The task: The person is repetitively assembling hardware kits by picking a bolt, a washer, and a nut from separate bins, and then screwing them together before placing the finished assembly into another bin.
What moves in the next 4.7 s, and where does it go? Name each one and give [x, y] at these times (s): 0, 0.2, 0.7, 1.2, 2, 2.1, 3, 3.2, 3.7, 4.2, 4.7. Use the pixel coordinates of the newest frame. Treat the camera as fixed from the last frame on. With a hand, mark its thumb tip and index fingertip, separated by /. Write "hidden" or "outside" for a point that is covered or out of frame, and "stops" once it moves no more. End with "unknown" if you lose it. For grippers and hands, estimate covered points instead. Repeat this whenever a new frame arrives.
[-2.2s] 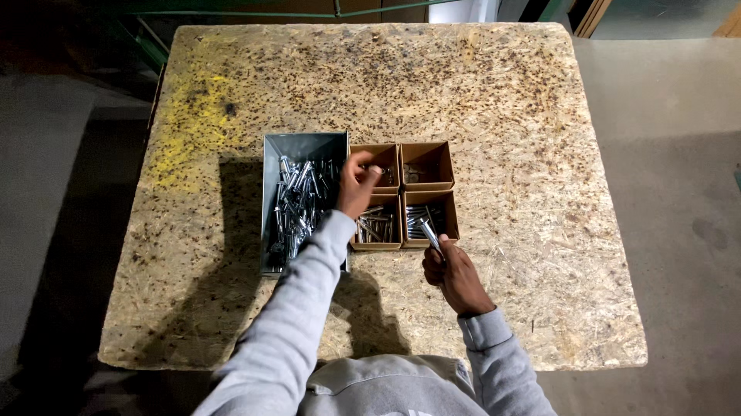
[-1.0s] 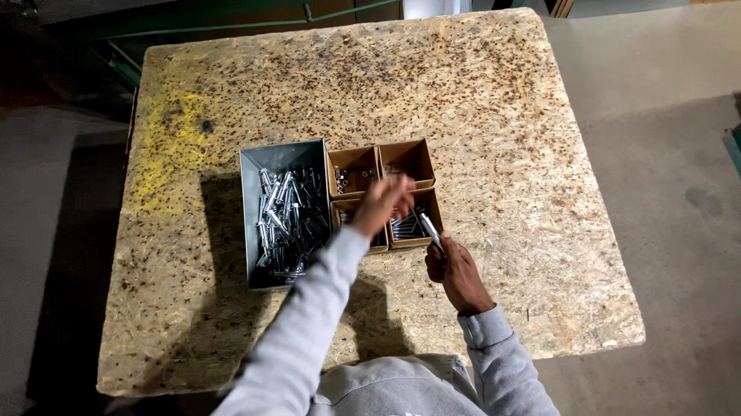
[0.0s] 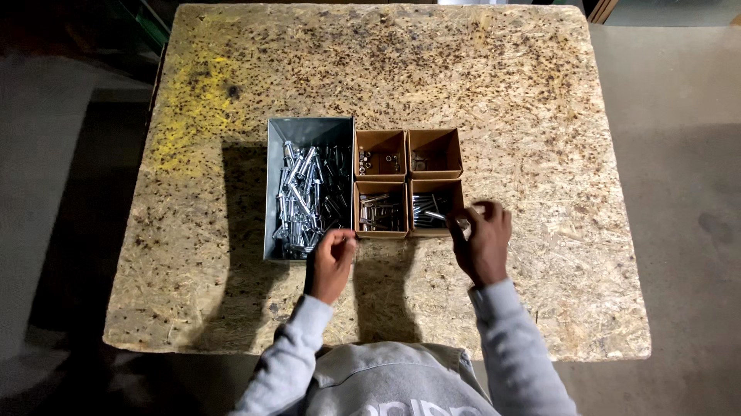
silver anchor bolt: hidden hidden hidden [331, 217] [386, 235] [388, 236] [385, 241] [378, 238] [365, 235] [380, 248] [375, 242]
silver metal sleeve: hidden hidden hidden [331, 217] [388, 234] [391, 235] [387, 240] [380, 236] [368, 233] [383, 247] [377, 239]
left hand: [354, 238]/[357, 236] [350, 261]/[353, 260] [324, 238]/[318, 235] [337, 214]/[335, 209] [383, 239]/[385, 238] [384, 239]/[388, 240] [383, 239]/[389, 246] [373, 236]/[385, 244] [364, 232]/[377, 238] [380, 244]/[387, 255] [372, 240]/[382, 242]
right hand: [448, 220]/[453, 215] [439, 214]/[440, 202] [415, 270]/[416, 265] [407, 264]/[411, 260] [415, 220]/[412, 222] [408, 223]/[407, 232] [407, 230]/[407, 222] [424, 193]/[423, 191] [383, 172]/[385, 169] [427, 212]/[434, 197] [405, 171]/[423, 145]

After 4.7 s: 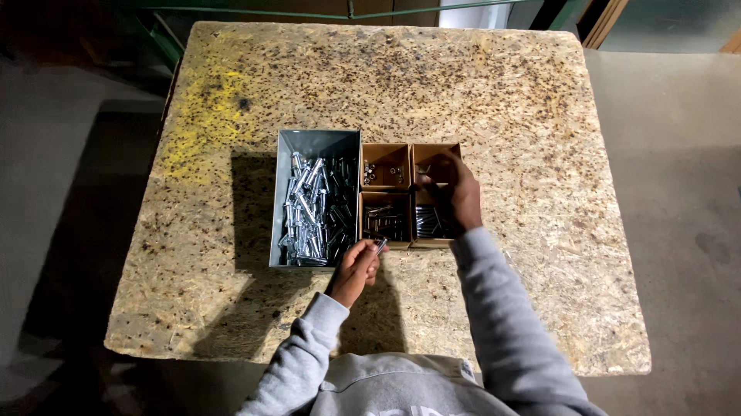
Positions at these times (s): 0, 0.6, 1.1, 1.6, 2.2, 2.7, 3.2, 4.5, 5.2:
silver metal sleeve: [381, 246] [434, 203] [419, 222] [435, 214] hidden hidden hidden hidden hidden
silver anchor bolt: hidden hidden hidden hidden hidden [388, 243] [391, 224] [382, 212] [391, 229]
silver metal sleeve: hidden hidden hidden hidden hidden [389, 243] [393, 223] [383, 211] [394, 228]
left hand: [376, 247]/[386, 249] [383, 245]/[390, 250] [381, 241]/[378, 242] [372, 235]/[366, 232] [347, 201]/[342, 199] [393, 249]/[388, 237] [391, 227]/[389, 221] [379, 216]/[389, 221] [393, 231]/[398, 237]
right hand: [409, 180]/[427, 156] [447, 200]/[439, 198] [397, 220]/[401, 215] [432, 220]/[441, 217] [419, 244]/[430, 236] [398, 232]/[399, 252] [427, 223]/[425, 211] [416, 188]/[418, 192] [428, 186]/[418, 181]

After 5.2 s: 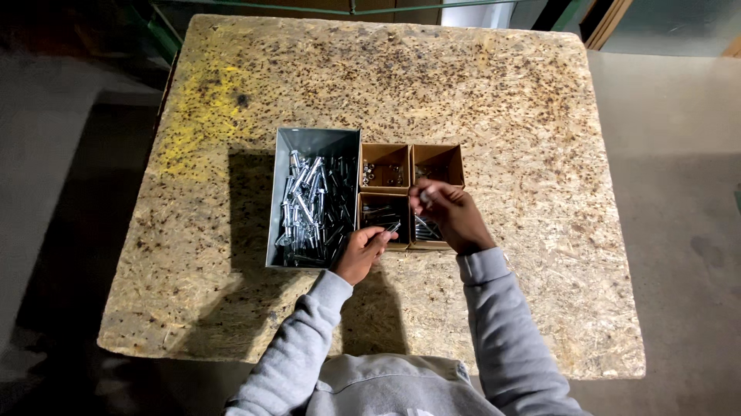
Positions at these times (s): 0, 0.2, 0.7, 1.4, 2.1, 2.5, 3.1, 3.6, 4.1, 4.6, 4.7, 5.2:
silver anchor bolt: [389, 230] [387, 230] [383, 223] [365, 222] hidden hidden hidden hidden hidden hidden hidden hidden
silver metal sleeve: [391, 229] [390, 228] [390, 221] [403, 230] [450, 239] hidden hidden hidden hidden hidden hidden hidden
small hex nut: hidden hidden hidden hidden hidden hidden [419, 232] [407, 224] stops
left hand: [390, 232]/[396, 238] [388, 231]/[394, 236] [390, 222]/[394, 227] [368, 212]/[379, 217] [337, 181]/[331, 189] [335, 178]/[329, 180] [395, 240]/[393, 237] [388, 243]/[386, 234] [388, 239]/[389, 238] [385, 235]/[390, 239] stops
right hand: [427, 188]/[416, 183] [447, 166]/[431, 165] [385, 234]/[386, 218] [379, 228]/[384, 227] [459, 224]/[450, 242] [448, 235]/[436, 248] [421, 213]/[426, 242] [430, 225]/[428, 212] [407, 226]/[405, 222] [411, 229]/[402, 217] [410, 227]/[406, 208] [404, 229]/[400, 218]

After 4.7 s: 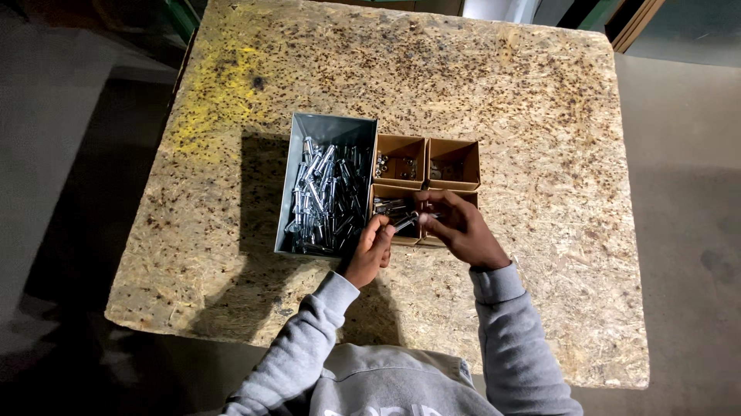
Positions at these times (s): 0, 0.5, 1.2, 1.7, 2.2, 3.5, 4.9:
silver anchor bolt: [401, 225] [400, 225] [382, 212] [400, 225] [391, 223] [379, 221] hidden
silver metal sleeve: [403, 224] [402, 224] [384, 211] [402, 224] [393, 221] [481, 163] hidden
small hex nut: [416, 215] [415, 217] [413, 165] hidden hidden hidden hidden
small metal washer: [413, 218] hidden hidden hidden [459, 176] hidden hidden
left hand: [392, 226]/[394, 231] [391, 226]/[392, 232] [375, 214]/[381, 225] [393, 225]/[396, 235] [385, 223]/[389, 233] [373, 219]/[382, 229] [352, 173]/[353, 179]
right hand: [419, 222]/[416, 203] [413, 224]/[409, 213] [410, 167]/[414, 164] [432, 203]/[428, 190] [485, 152]/[457, 159] [485, 173]/[479, 168] [452, 224]/[453, 213]

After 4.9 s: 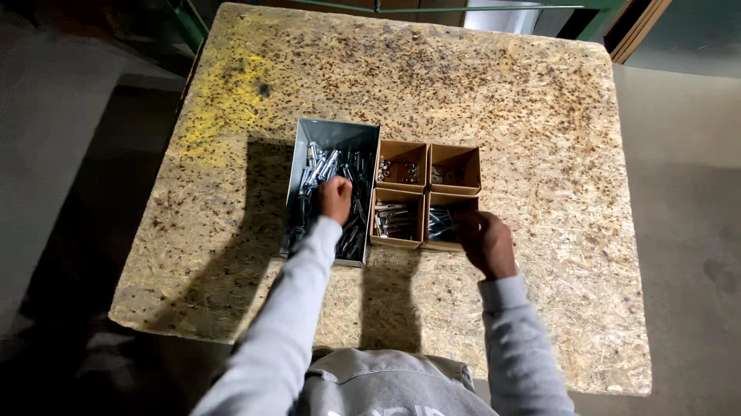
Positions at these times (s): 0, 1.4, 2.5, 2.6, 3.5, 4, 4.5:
silver anchor bolt: hidden [400, 243] [392, 238] [392, 238] [401, 235] [398, 233] [380, 229]
silver metal sleeve: hidden [400, 243] [393, 238] [393, 238] [403, 234] [400, 232] [383, 226]
small hex nut: hidden [409, 241] [408, 232] [410, 232] [415, 228] [414, 227] [403, 164]
left hand: [352, 177]/[353, 183] [403, 247]/[398, 240] [401, 238]/[398, 234] [400, 237]/[398, 232] [396, 229]/[398, 243] [392, 229]/[398, 239] [377, 224]/[387, 231]
right hand: [450, 228]/[451, 217] [411, 226]/[415, 252] [411, 242]/[406, 222] [414, 236]/[413, 216] [415, 233]/[407, 221] [416, 230]/[409, 219] [404, 163]/[410, 159]

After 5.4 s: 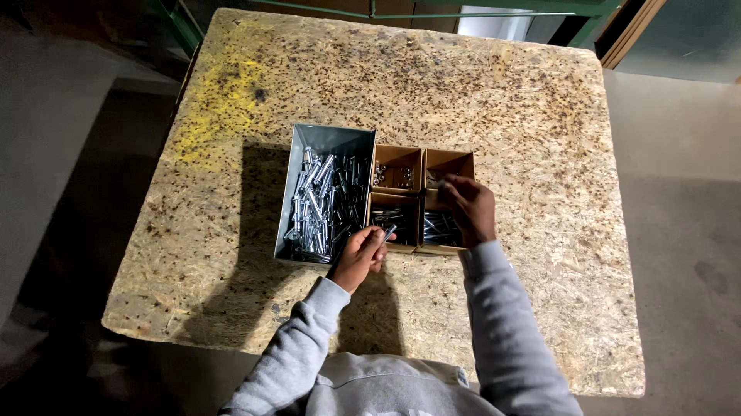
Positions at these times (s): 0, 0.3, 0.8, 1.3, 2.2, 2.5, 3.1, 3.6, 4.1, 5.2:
silver anchor bolt: [386, 235] [388, 233] [426, 210] [410, 215] [392, 211] [388, 215] hidden hidden hidden hidden
silver metal sleeve: [388, 232] [391, 229] [431, 206] [415, 213] [400, 208] [425, 200] hidden hidden hidden hidden
silver sleeve anchor with nut: hidden hidden hidden hidden hidden hidden hidden [342, 183] [420, 219] [428, 220]
left hand: [383, 231]/[392, 238] [387, 235]/[392, 231] [391, 225]/[400, 232] [394, 222]/[400, 233] [371, 210]/[375, 227] [377, 211]/[398, 224] [344, 195]/[338, 204] [355, 186]/[347, 194] [407, 210]/[413, 207] [407, 216]/[412, 201]
right hand: [438, 185]/[443, 177] [394, 230]/[394, 216] [443, 200]/[440, 190] [426, 209]/[423, 200] [423, 210]/[419, 201] [453, 191]/[448, 185] [458, 233]/[462, 232] [429, 247]/[429, 247] [438, 213]/[441, 242] [450, 213]/[455, 240]

